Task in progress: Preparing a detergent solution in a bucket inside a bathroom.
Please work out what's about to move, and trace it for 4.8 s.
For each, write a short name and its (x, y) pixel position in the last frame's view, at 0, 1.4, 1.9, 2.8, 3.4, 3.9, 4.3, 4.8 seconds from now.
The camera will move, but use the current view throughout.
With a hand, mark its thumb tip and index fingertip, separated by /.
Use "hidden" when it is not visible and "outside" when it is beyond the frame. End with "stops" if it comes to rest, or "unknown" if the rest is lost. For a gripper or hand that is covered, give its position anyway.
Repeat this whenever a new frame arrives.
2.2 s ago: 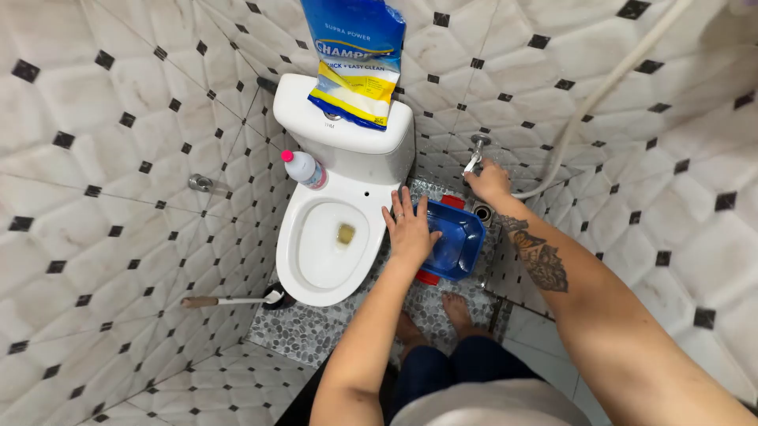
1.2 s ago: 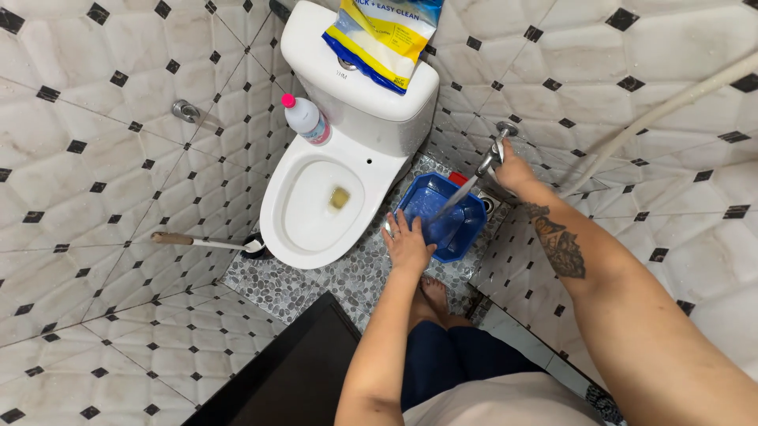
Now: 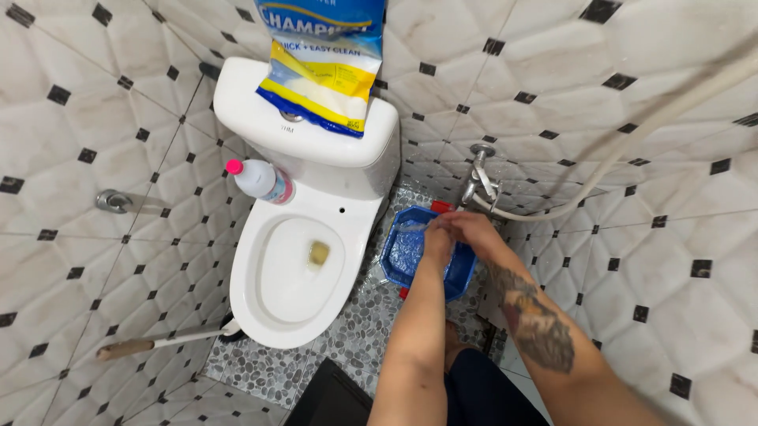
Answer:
blue detergent bag: (322, 57) (322, 57) (303, 73) (368, 166) (548, 286) (553, 273) (562, 295) (571, 290)
chrome faucet lever: (486, 181) (470, 183) (473, 181) (465, 174) stops
left hand: (451, 222)/(455, 210) (395, 245)/(385, 234) (359, 82)/(347, 79) (375, 108)/(371, 103) (388, 202)/(396, 184) (423, 205)/(414, 190) (498, 280)/(513, 275) (515, 273)/(517, 257)
right hand: (451, 219)/(441, 219) (477, 192)/(486, 187) (478, 200)/(481, 181) (452, 181)/(456, 186) (532, 278)/(533, 249) (573, 303)/(591, 298) (574, 309)/(595, 311) (588, 313)/(614, 321)

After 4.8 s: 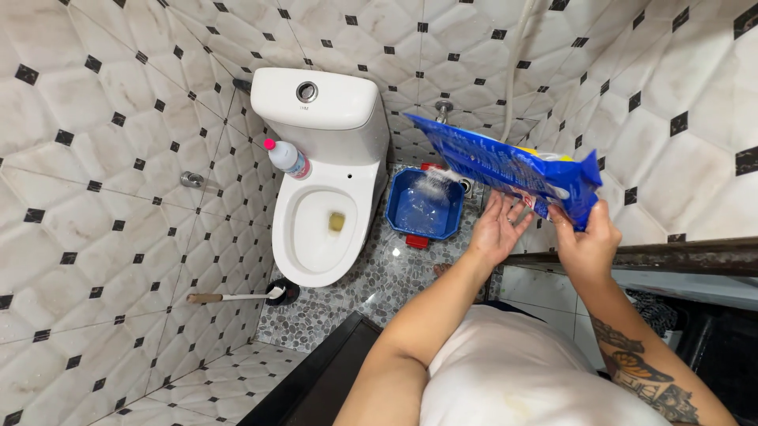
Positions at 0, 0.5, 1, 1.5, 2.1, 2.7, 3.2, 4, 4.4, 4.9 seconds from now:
blue detergent bag: (509, 168) (524, 166) (539, 155) (516, 166) (372, 87) (350, 29) (356, 50) (329, 16) (323, 24) (331, 57)
white plastic bleach bottle: (288, 159) (288, 159) (288, 159) (288, 159) (288, 159) (288, 159) (292, 160) (266, 214) (272, 255) (266, 247)
pink bottle cap: (270, 144) (270, 144) (270, 144) (270, 144) (270, 144) (270, 144) (286, 159) (249, 213) (257, 256) (251, 253)
left hand: (494, 197)/(496, 185) (504, 194)/(507, 178) (508, 199)/(504, 179) (469, 202)/(463, 181) (318, 132)/(320, 123) (281, 112)/(269, 104) (295, 165)/(288, 163) (273, 217)/(258, 213) (276, 256)/(261, 253) (270, 251)/(256, 250)
right hand: (553, 206)/(578, 208) (563, 206)/(589, 209) (568, 207)/(590, 200) (498, 243)/(501, 233) (374, 149)/(398, 123) (370, 80)/(377, 82) (368, 125)/(381, 112) (341, 13)/outside outside (349, 74)/(332, 57)

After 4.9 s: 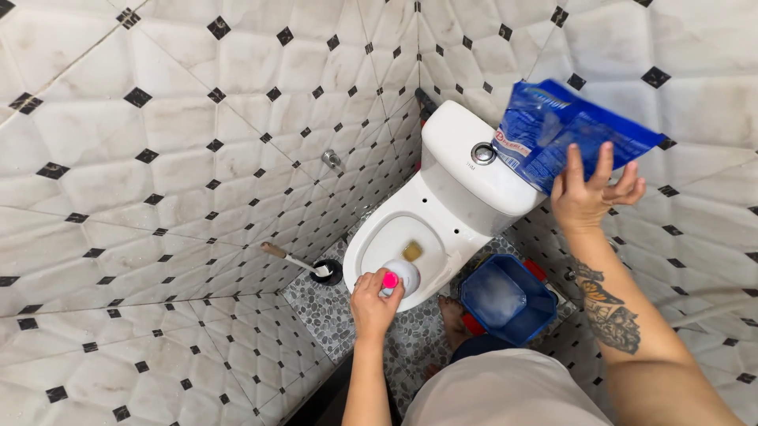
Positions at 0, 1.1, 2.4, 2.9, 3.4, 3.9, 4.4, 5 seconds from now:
blue detergent bag: (563, 136) (488, 226) (415, 212) (443, 173) (448, 168) (432, 149) stops
white plastic bleach bottle: (400, 278) (408, 294) (390, 277) (377, 287) (379, 290) (397, 315) (424, 336) (436, 341)
pink bottle cap: (390, 280) (398, 299) (386, 288) (373, 299) (373, 304) (393, 332) (376, 344) (378, 360)
left hand: (399, 281)/(387, 272) (406, 302)/(395, 291) (397, 295)/(387, 286) (383, 306)/(372, 295) (383, 308)/(373, 299) (404, 333)/(392, 321) (395, 324)/(380, 331) (396, 355)/(391, 327)
right hand: (574, 169)/(576, 148) (510, 234)/(511, 241) (403, 222)/(425, 197) (457, 184)/(458, 192) (457, 187)/(466, 190) (412, 352)/(407, 284) (431, 361)/(425, 310) (449, 358)/(434, 314)

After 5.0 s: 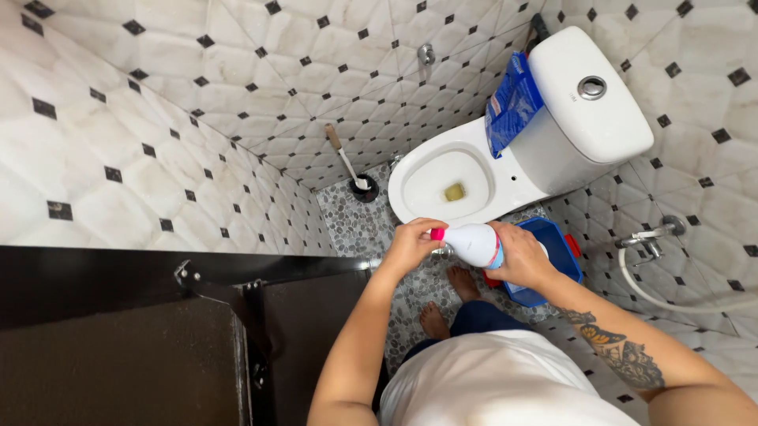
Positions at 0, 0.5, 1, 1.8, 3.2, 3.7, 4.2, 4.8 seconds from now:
white plastic bleach bottle: (486, 246) (481, 206) (493, 188) (483, 181) (431, 202) (470, 154) (467, 145) (441, 204)
pink bottle cap: (437, 234) (357, 251) (324, 294) (320, 290) (328, 246) (320, 252) (311, 260) (306, 259)
left hand: (446, 244)/(447, 220) (364, 253)/(359, 247) (331, 296)/(321, 289) (326, 290)/(293, 289) (335, 249)/(328, 240) (327, 251)/(319, 246) (319, 259)/(302, 254) (315, 259)/(288, 260)
right hand: (489, 269)/(489, 223) (482, 226)/(488, 194) (485, 197)/(500, 189) (466, 185)/(463, 169) (420, 190)/(430, 196) (447, 168)/(446, 160) (466, 159)/(452, 155) (430, 194)/(440, 202)

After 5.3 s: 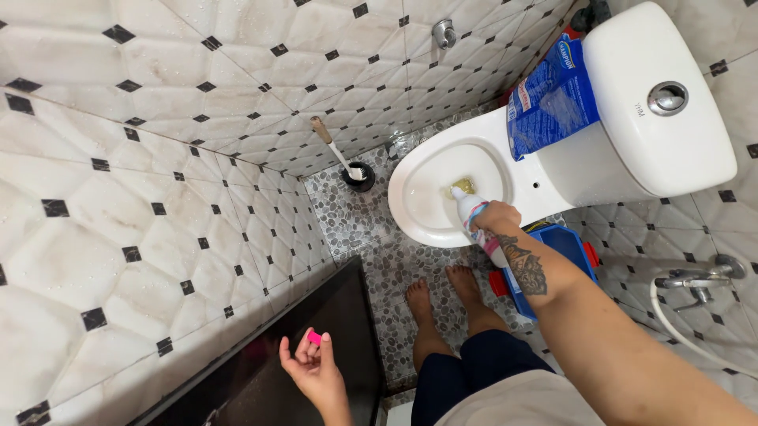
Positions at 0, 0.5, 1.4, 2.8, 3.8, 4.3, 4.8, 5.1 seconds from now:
white plastic bleach bottle: (481, 222) (490, 247) (505, 287) outside hidden hidden hidden hidden
pink bottle cap: (314, 337) (330, 315) (474, 258) outside hidden hidden hidden hidden
chrome faucet lever: (696, 282) (696, 282) (696, 282) (696, 282) (696, 282) (696, 282) (696, 282) (733, 238)
left hand: (325, 338)/(287, 338) (340, 320)/(328, 308) (478, 267)/(475, 240) outside outside (726, 390)/outside (652, 312)/(654, 292) (612, 271)/(612, 258)
right hand: (470, 229)/(489, 220) (477, 234)/(486, 240) (491, 302)/(525, 266) outside outside outside (711, 293)/(713, 286) (718, 228)/outside

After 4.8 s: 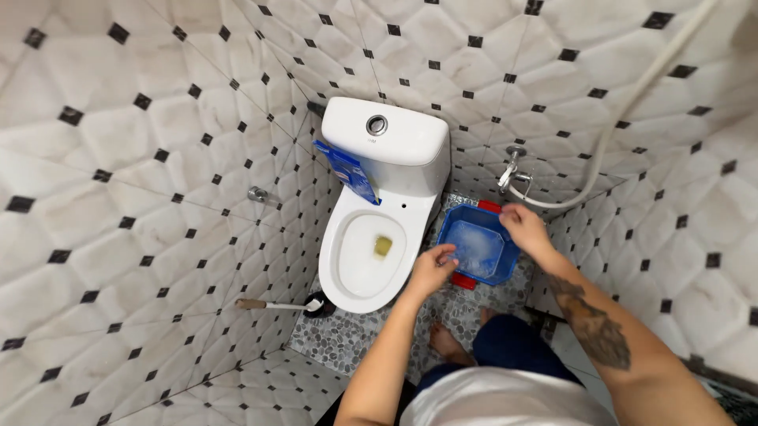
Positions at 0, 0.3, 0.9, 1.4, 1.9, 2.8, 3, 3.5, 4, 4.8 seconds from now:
blue detergent bag: (348, 172) (348, 172) (348, 172) (348, 172) (348, 172) (348, 172) (348, 172) (348, 172) (348, 172) (365, 149)
blue bucket with red handles: (477, 245) (477, 245) (477, 245) (477, 245) (477, 245) (477, 233) (474, 237) (470, 221) (468, 240) (393, 254)
chrome faucet lever: (508, 176) (504, 168) (507, 159) (511, 176) (511, 176) (506, 145) (506, 145) (502, 146) (491, 163) hidden
left hand: (457, 265)/(454, 249) (452, 246)/(449, 236) (445, 236)/(441, 233) (441, 251)/(440, 249) (442, 244)/(439, 242) (461, 239)/(446, 245) (458, 239)/(444, 244) (455, 233)/(444, 235) (446, 250)/(438, 250) (379, 288)/(367, 286)
right hand: (500, 217)/(504, 210) (483, 173)/(513, 159) (489, 179)/(482, 167) (488, 212)/(486, 209) (498, 190)/(500, 187) (511, 149)/(509, 143) (512, 152)/(512, 144) (505, 163)/(514, 154) (444, 177)/(446, 173) (366, 147)/(370, 143)

